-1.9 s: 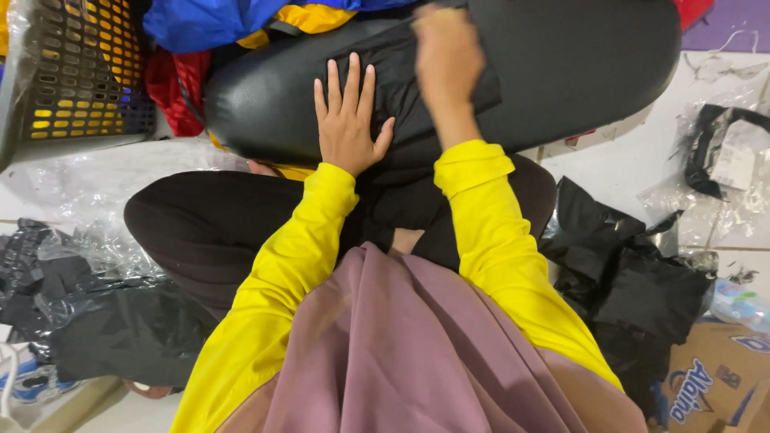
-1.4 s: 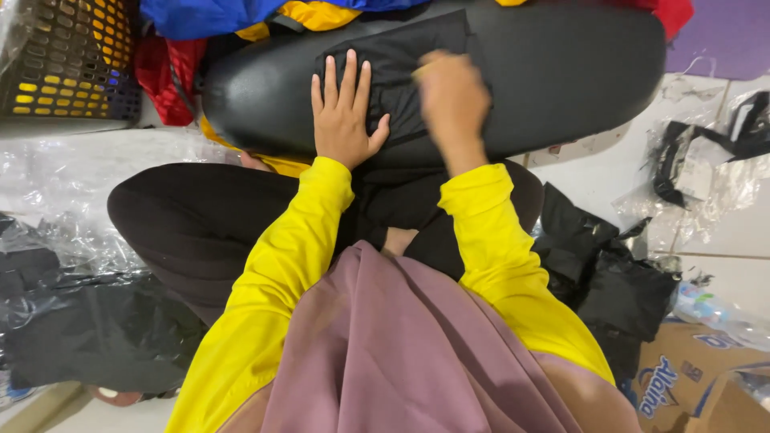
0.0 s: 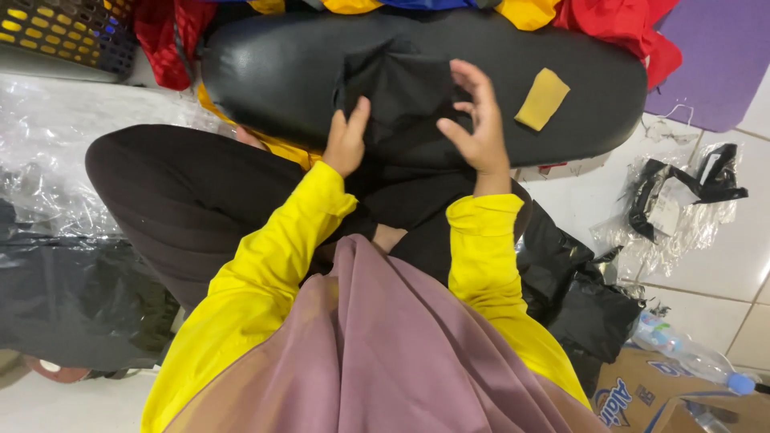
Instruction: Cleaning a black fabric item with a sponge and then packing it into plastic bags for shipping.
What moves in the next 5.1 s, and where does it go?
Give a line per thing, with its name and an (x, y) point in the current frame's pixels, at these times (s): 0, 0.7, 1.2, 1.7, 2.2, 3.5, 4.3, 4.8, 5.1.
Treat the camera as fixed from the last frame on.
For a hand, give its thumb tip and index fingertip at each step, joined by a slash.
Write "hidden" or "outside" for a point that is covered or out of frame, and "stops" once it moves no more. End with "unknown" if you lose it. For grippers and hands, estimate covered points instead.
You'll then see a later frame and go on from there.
black fabric item: (399, 99) (398, 83) (400, 93) (403, 69) (387, 76) (388, 84) (398, 99) (386, 84) (400, 101)
yellow sponge: (543, 99) (543, 99) (611, 115) (369, 96) (344, 85) (459, 80) (438, 104) (391, 91) (469, 70)
left hand: (365, 101)/(368, 90) (414, 114)/(408, 65) (389, 99)/(381, 53) (357, 87)/(360, 52) (360, 83)/(357, 53) (405, 153)/(405, 103) (391, 124)/(389, 107) (388, 120)/(392, 102) (386, 122)/(385, 98)
right hand: (442, 118)/(462, 68) (430, 82)/(432, 106) (562, 82)/(601, 76) (383, 120)/(377, 107) (366, 101)/(352, 83) (458, 81)/(462, 60) (443, 112)/(461, 94) (403, 96)/(401, 77) (478, 65)/(478, 49)

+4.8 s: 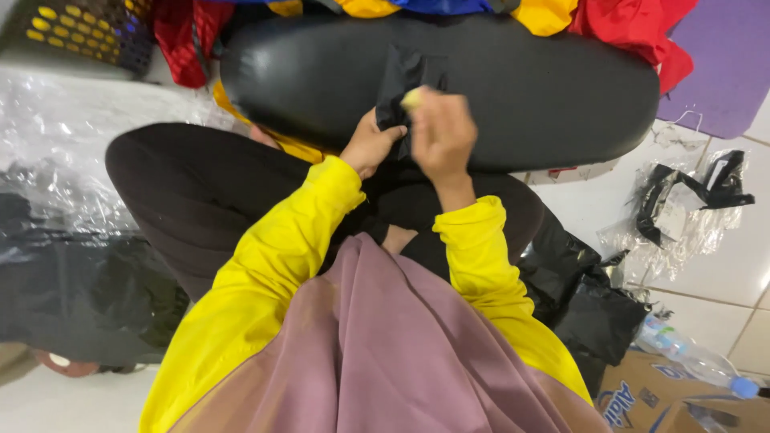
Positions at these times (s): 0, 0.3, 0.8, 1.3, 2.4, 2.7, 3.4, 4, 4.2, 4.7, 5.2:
black fabric item: (403, 90) (416, 106) (369, 171) (258, 247) (372, 276) (341, 255) (363, 245) (327, 294) (328, 282) (333, 303) (335, 321)
yellow sponge: (413, 99) (486, 77) (508, 120) stops
clear plastic bag: hidden hidden hidden hidden (178, 240) (192, 224) (208, 208) (185, 254) (191, 244) (196, 250) (230, 237)
left hand: (405, 126)/(408, 108) (402, 127)/(401, 103) (359, 188)/(360, 156) (53, 172)/(15, 154) outside (58, 219)/outside (257, 226)/(244, 192) (257, 290)/(255, 244) (273, 288)/(275, 247) (302, 301)/(314, 262) (335, 325)/(354, 297)
right hand: (425, 104)/(423, 85) (495, 73)/(496, 57) (399, 199)/(412, 147) (269, 270)/(285, 215) (389, 312)/(424, 280) (355, 280)/(392, 242) (377, 270)/(411, 238) (354, 306)/(353, 266) (350, 290)/(352, 251) (354, 309)/(336, 268) (352, 302)/(335, 255)

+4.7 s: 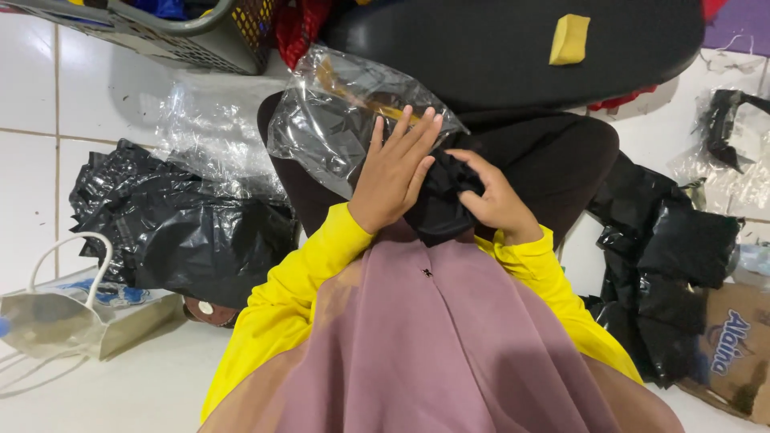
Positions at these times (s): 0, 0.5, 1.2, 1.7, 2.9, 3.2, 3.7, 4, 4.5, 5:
black fabric item: (445, 186) (451, 196) (479, 143) (475, 141) (459, 139) (456, 140) (456, 138) (469, 123) (484, 101) (457, 62)
clear plastic bag: (355, 120) (382, 103) (456, 66) (459, 59) (444, 63) (443, 65) (436, 71) (447, 78) (471, 70) (458, 58)
left hand: (433, 159)/(443, 119) (461, 176)/(478, 141) (467, 170)/(481, 138) (425, 143)/(434, 132) (421, 167)/(424, 95) (455, 150)/(450, 123) (440, 135)/(432, 117) (468, 157)/(464, 140) (473, 167)/(482, 159) (425, 114)/(422, 105)
right hand: (462, 192)/(447, 151) (463, 179)/(448, 134) (501, 166)/(527, 118) (509, 161)/(532, 121) (488, 166)/(517, 118) (476, 165)/(485, 125) (476, 167)/(488, 125) (505, 136)/(511, 114) (533, 110)/(498, 89) (468, 79)/(457, 78)

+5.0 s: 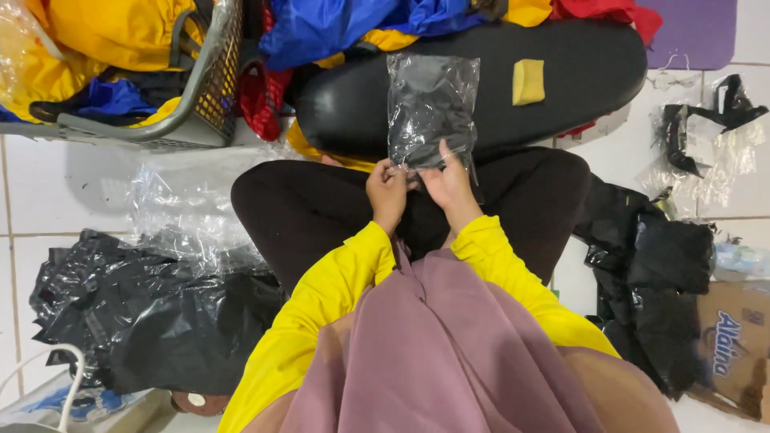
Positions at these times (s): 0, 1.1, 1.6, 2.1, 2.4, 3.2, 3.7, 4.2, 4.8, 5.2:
black fabric item: (431, 118) (427, 119) (427, 125) (434, 141) (431, 142) (433, 127) (433, 117) (438, 116) (416, 98) (413, 93)
clear plastic bag: (431, 114) (426, 119) (426, 121) (434, 141) (431, 142) (433, 124) (434, 112) (438, 110) (407, 89) (403, 87)
left hand: (406, 168)/(401, 160) (404, 161)/(402, 168) (407, 172)/(411, 167) (389, 197)/(395, 176) (393, 164)/(411, 151) (407, 161)/(418, 137) (398, 126)/(393, 96) (413, 130)/(418, 108) (427, 136)/(436, 104) (427, 136)/(428, 99)
right hand: (444, 134)/(433, 131) (454, 192)/(453, 159) (444, 184)/(457, 166) (499, 183)/(493, 170) (464, 184)/(460, 159) (465, 162)/(453, 147) (474, 125)/(461, 136) (477, 122)/(472, 112) (437, 98)/(435, 72) (412, 91)/(415, 56)

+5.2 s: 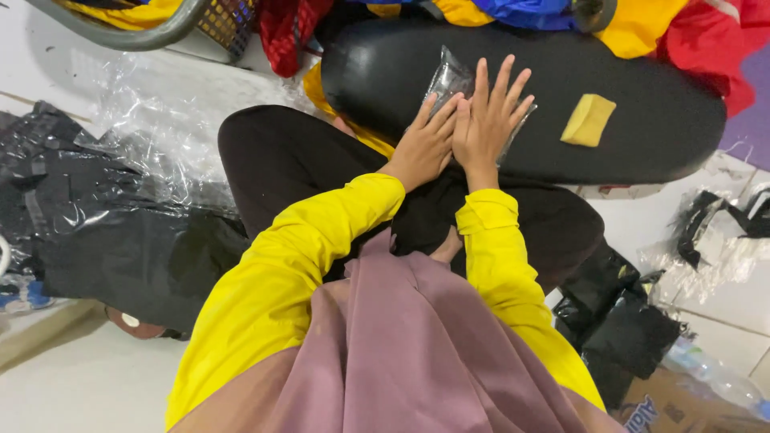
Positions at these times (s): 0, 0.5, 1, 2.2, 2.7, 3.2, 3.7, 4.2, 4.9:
black fabric item: (463, 96) (460, 94) (461, 119) (496, 92) (496, 92) (496, 92) (496, 92) (501, 102) (527, 117)
clear plastic bag: (455, 87) (449, 84) (459, 122) (499, 96) (499, 96) (499, 96) (499, 96) (505, 102) (530, 118)
black plastic mailer bag: hidden hidden hidden (147, 237) (355, 96) (375, 81) (389, 78) stops
left hand: (460, 149)/(477, 112) (461, 145)/(474, 112) (204, 218)/(197, 202) (157, 243)/(166, 252) (436, 112)/(445, 97) (462, 126)/(464, 117) (450, 114)/(450, 107) (450, 107)/(458, 93) (450, 112)/(454, 92)
right hand: (464, 97)/(484, 59) (464, 93)/(472, 59) (476, 124)/(487, 80) (429, 154)/(457, 114) (453, 155)/(466, 120) (459, 137)/(482, 108) (463, 131)/(463, 121) (513, 113)/(562, 91) (544, 135)/(557, 118)

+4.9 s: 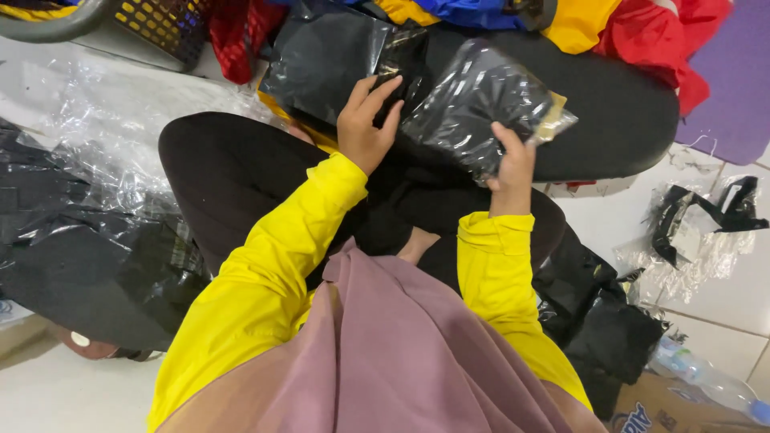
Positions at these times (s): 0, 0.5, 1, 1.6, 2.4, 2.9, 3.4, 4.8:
black fabric item: (484, 108) (497, 97) (465, 110) (462, 139) (473, 146) (479, 127) (486, 102) hidden
clear plastic bag: (484, 108) (501, 100) (474, 117) (472, 142) (484, 147) (489, 132) (497, 99) (512, 117)
black plastic mailer bag: (337, 66) (352, 72) (366, 81) (360, 101) (372, 99) (372, 65) (361, 43) (378, 72)
left hand: (399, 102)/(399, 79) (428, 112)/(435, 69) (431, 105)/(449, 55) (423, 124)/(433, 77) (440, 147)/(459, 97) (446, 101)/(461, 47) (411, 86)/(434, 64) (492, 123)/(478, 113)
right hand: (496, 122)/(511, 107) (501, 127)/(534, 113) (476, 134)/(492, 101) (472, 144)/(475, 107) (476, 163)/(488, 103) (552, 187)/(500, 102) (478, 124)/(499, 106) (512, 127)/(530, 108)

